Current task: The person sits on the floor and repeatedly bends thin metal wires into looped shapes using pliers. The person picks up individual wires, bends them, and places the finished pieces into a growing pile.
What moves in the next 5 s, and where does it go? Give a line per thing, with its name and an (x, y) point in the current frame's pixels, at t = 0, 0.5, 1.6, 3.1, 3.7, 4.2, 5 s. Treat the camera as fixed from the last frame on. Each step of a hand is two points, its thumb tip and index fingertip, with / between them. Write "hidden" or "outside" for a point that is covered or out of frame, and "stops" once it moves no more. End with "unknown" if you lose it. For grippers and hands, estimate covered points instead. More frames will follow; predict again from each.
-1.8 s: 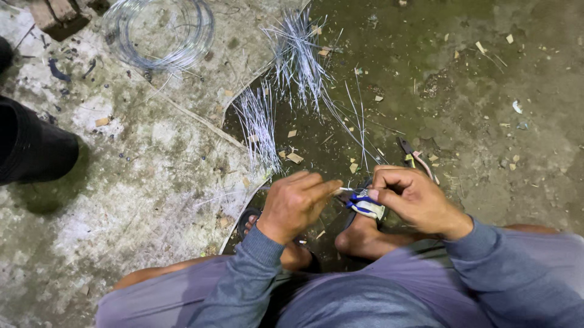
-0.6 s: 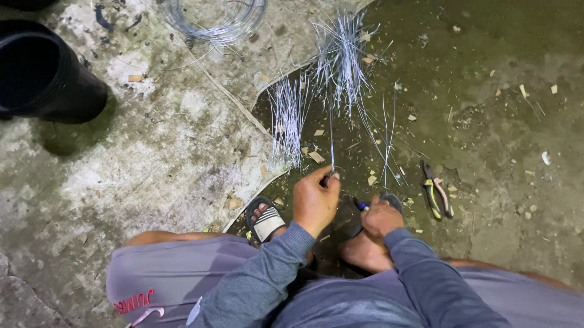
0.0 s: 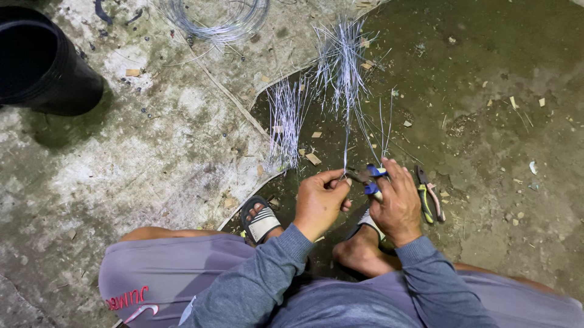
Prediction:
blue and white handled pliers: (370, 179) (369, 183) (366, 185) (381, 205) (384, 209) (382, 211) (373, 193)
small bunch of thin silver wires: (346, 150) (350, 156) (348, 155) (410, 136) (420, 140) (426, 142) (445, 132)
left hand: (349, 182)/(348, 173) (351, 186)/(353, 189) (350, 183)/(351, 182) (352, 184)/(352, 184) (357, 185)/(360, 190) (355, 185)/(361, 193) (359, 191)/(370, 187)
right hand: (378, 190)/(379, 178) (375, 196)/(379, 183) (366, 195)/(372, 187) (375, 219)/(378, 214) (373, 225)/(374, 220) (373, 224)/(380, 218) (367, 204)/(372, 204)

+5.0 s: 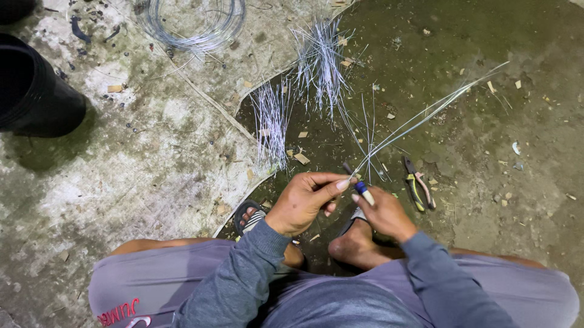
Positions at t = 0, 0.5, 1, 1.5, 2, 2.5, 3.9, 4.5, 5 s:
blue and white handled pliers: (360, 187) (345, 215) (351, 218) stops
small bunch of thin silver wires: (420, 121) (408, 109) (397, 127) (331, 156) (329, 166) (343, 81) hidden hidden hidden
left hand: (343, 185)/(353, 181) (346, 187)/(352, 178) (345, 193)/(342, 187) (340, 187)/(342, 183) (323, 180)/(313, 173) (264, 169)/(258, 167) (257, 181)/(252, 174) (257, 172)/(254, 164) (273, 189)/(274, 188)
right hand: (356, 199)/(362, 198) (349, 225)/(355, 213) (352, 186)/(348, 184) (340, 209)/(339, 206) (343, 214)/(342, 215) (348, 113)/(352, 113) (365, 216)/(359, 212) (386, 210)/(381, 201) (423, 223)/(419, 214)

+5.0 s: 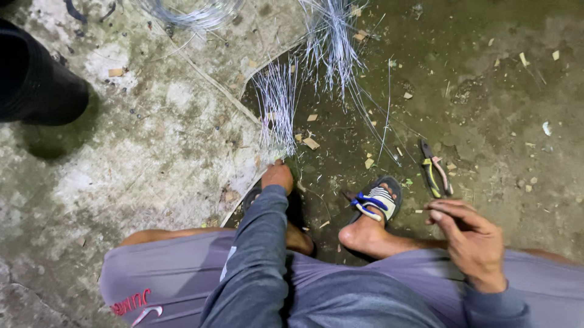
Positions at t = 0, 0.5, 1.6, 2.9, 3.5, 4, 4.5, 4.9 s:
small bunch of thin silver wires: hidden (285, 136) (338, 151) (387, 119) (395, 118) stops
left hand: (284, 173)/(285, 172) (290, 149)/(292, 148) (335, 159)/(333, 137) (350, 163)/(363, 173) (352, 166)/(363, 177) (354, 166)/(363, 178) (350, 168)/(359, 180) (339, 170)/(345, 185)
right hand: (438, 215)/(433, 207) (372, 181)/(367, 169) (347, 158)/(342, 143) (443, 40)/(448, 45) (470, 36)/(470, 43) (475, 27)/(472, 33) (472, 18)/(466, 30) (442, 71)/(426, 74)

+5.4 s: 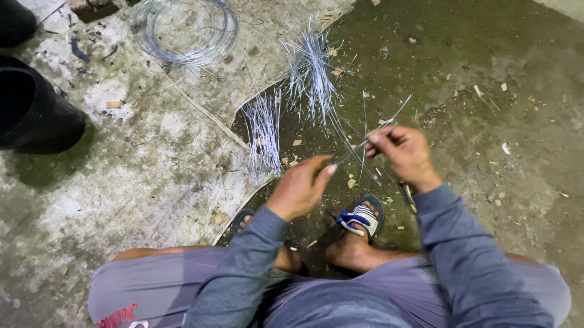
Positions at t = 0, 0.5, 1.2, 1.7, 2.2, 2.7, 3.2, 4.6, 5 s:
small bunch of thin silver wires: (356, 149) (351, 172) (354, 172) (347, 174) (362, 195) (352, 191) stops
left hand: (332, 168)/(329, 156) (344, 178)/(345, 170) (346, 180)/(347, 170) (343, 179)/(343, 172) (356, 200)/(359, 194) (348, 193)/(346, 188) (347, 192)/(350, 185) (347, 195)/(350, 189) (344, 192)/(345, 184)
right hand: (375, 137)/(369, 136) (358, 168)/(356, 170) (388, 159)/(394, 144) (357, 193)/(348, 182) (369, 178)/(362, 174) (364, 222)/(374, 201) (361, 213)/(351, 208) (357, 208)/(348, 216) (366, 201)/(367, 194)

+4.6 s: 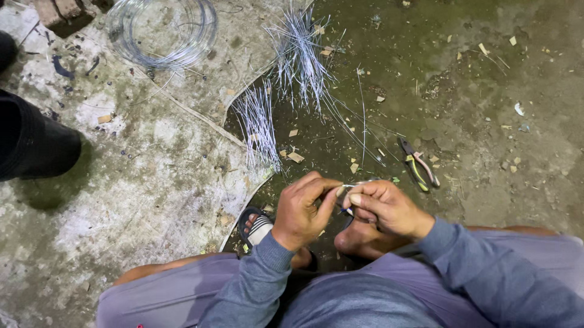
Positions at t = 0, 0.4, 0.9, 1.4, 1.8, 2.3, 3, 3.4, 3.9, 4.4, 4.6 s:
blue and white handled pliers: (348, 211) (348, 211) (348, 211) (348, 211) (348, 211) (348, 211) (348, 211) (352, 208) (356, 205) (361, 201) (366, 189)
small bunch of thin silver wires: (346, 186) (341, 184) (345, 190) (346, 189) (343, 188) (343, 174) (352, 180) (345, 162) (268, 120) hidden hidden
left hand: (338, 190)/(340, 184) (334, 187)/(334, 180) (339, 196)/(339, 190) (338, 195)/(338, 189) (335, 193)/(334, 189) (331, 186)/(337, 172) (336, 183)/(339, 177) (329, 167)/(329, 160) (328, 166)/(327, 154) (326, 162)/(323, 150) (328, 170)/(329, 162)
right hand: (355, 199)/(346, 208) (360, 193)/(360, 186) (351, 191)/(344, 192) (354, 182)/(356, 177) (349, 185)/(344, 189) (354, 180)/(348, 187) (374, 164)/(373, 180) (375, 193)/(386, 193) (357, 211)/(357, 185) (363, 203)/(367, 195) (362, 203)/(354, 205)

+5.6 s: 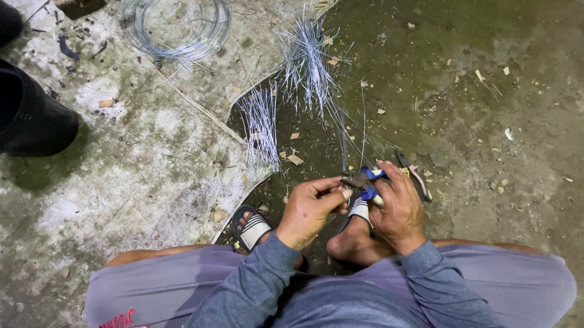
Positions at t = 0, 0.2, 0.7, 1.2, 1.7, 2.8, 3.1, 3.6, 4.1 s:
blue and white handled pliers: (367, 184) (366, 184) (366, 186) (377, 197) (372, 204) (373, 207) (371, 209) (375, 212) (370, 206)
small bunch of thin silver wires: (344, 155) (347, 154) (347, 151) (365, 99) (381, 120) (383, 126) (380, 136) (387, 133) (394, 130)
left hand: (347, 193)/(353, 183) (349, 196)/(354, 192) (346, 193)/(351, 192) (336, 185)/(337, 174) (341, 195)/(339, 190) (342, 189)/(345, 189) (337, 190)/(343, 192) (339, 192)/(345, 195) (346, 189)/(341, 181)
right hand: (371, 194)/(375, 181) (373, 195)/(375, 183) (374, 195)/(379, 189) (370, 209)/(364, 199) (369, 222)/(364, 213) (368, 227)/(364, 218) (366, 226)/(368, 220) (371, 227)/(370, 214) (368, 221)/(369, 209)

